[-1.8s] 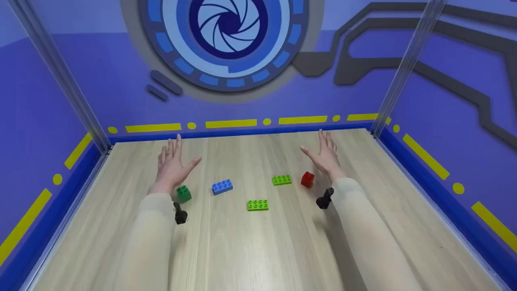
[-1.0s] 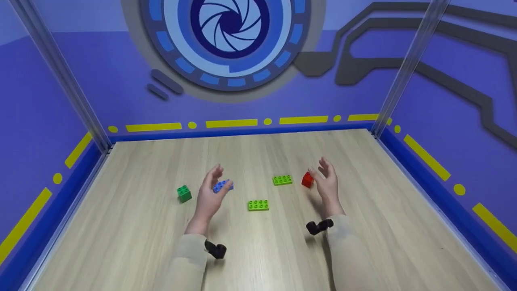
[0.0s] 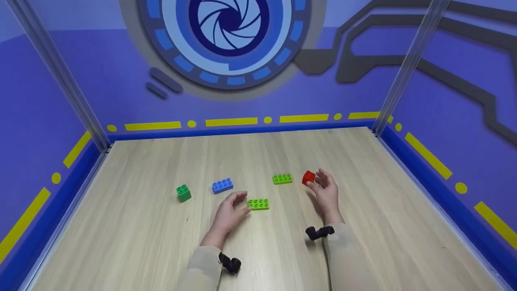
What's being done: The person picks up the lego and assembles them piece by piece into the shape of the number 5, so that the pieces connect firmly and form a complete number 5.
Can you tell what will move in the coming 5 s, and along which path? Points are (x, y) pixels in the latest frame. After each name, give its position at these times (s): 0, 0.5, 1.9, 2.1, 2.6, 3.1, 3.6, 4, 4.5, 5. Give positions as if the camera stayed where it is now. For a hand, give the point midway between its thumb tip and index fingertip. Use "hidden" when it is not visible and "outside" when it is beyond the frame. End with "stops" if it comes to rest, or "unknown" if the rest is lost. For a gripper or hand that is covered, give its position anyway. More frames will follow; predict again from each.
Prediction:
red square brick: (309, 178) (308, 177) (294, 181) (289, 185) (274, 191) (267, 197) stops
right hand: (316, 179) (314, 180) (299, 184) (294, 187) (280, 193) (272, 198) stops

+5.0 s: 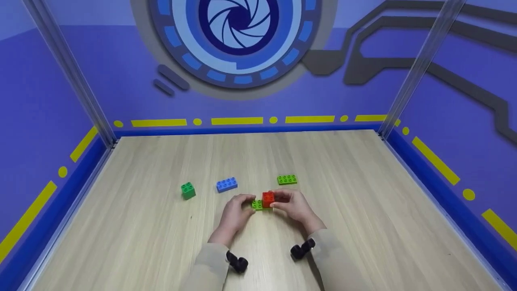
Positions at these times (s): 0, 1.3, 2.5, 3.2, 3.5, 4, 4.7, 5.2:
left hand: (258, 205) (258, 205) (258, 205) (256, 202) (250, 194) (231, 185) (226, 186) (226, 188)

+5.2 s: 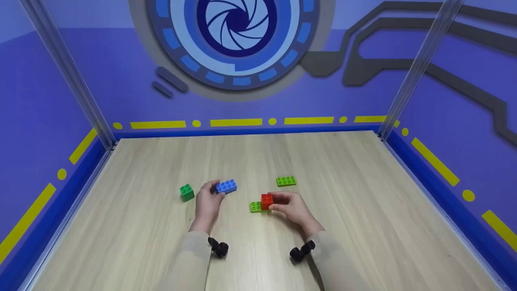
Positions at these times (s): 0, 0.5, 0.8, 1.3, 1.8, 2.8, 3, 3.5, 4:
blue rectangular brick: (226, 187) (228, 185) (237, 185) (250, 190) (257, 193) stops
left hand: (225, 189) (226, 189) (235, 189) (247, 193) (254, 195) stops

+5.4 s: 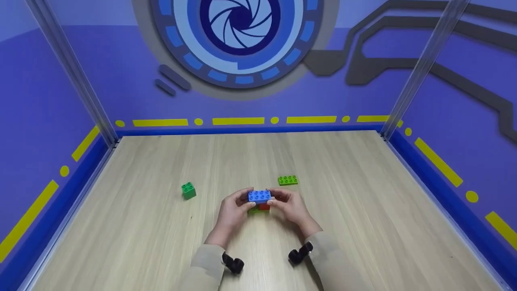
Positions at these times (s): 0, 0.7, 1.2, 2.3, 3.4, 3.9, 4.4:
left hand: (257, 198) (257, 198) (257, 197) (254, 197) (247, 192) (224, 187) (196, 182)

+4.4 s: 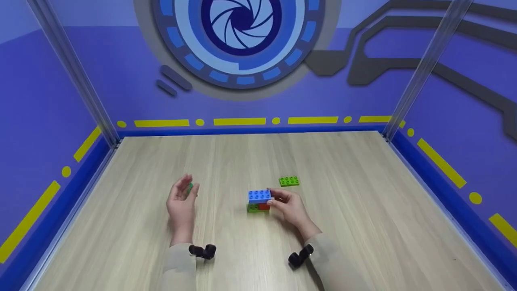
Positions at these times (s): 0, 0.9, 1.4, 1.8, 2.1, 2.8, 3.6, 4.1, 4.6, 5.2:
dark green square brick: (189, 190) (189, 190) (190, 190) (191, 189) (193, 188) (203, 186) (214, 187) (224, 186) (236, 185) (248, 187)
left hand: (197, 182) (190, 189) (190, 192) (192, 191) (194, 190) (204, 188) (217, 189) (226, 187) (237, 186) (249, 187)

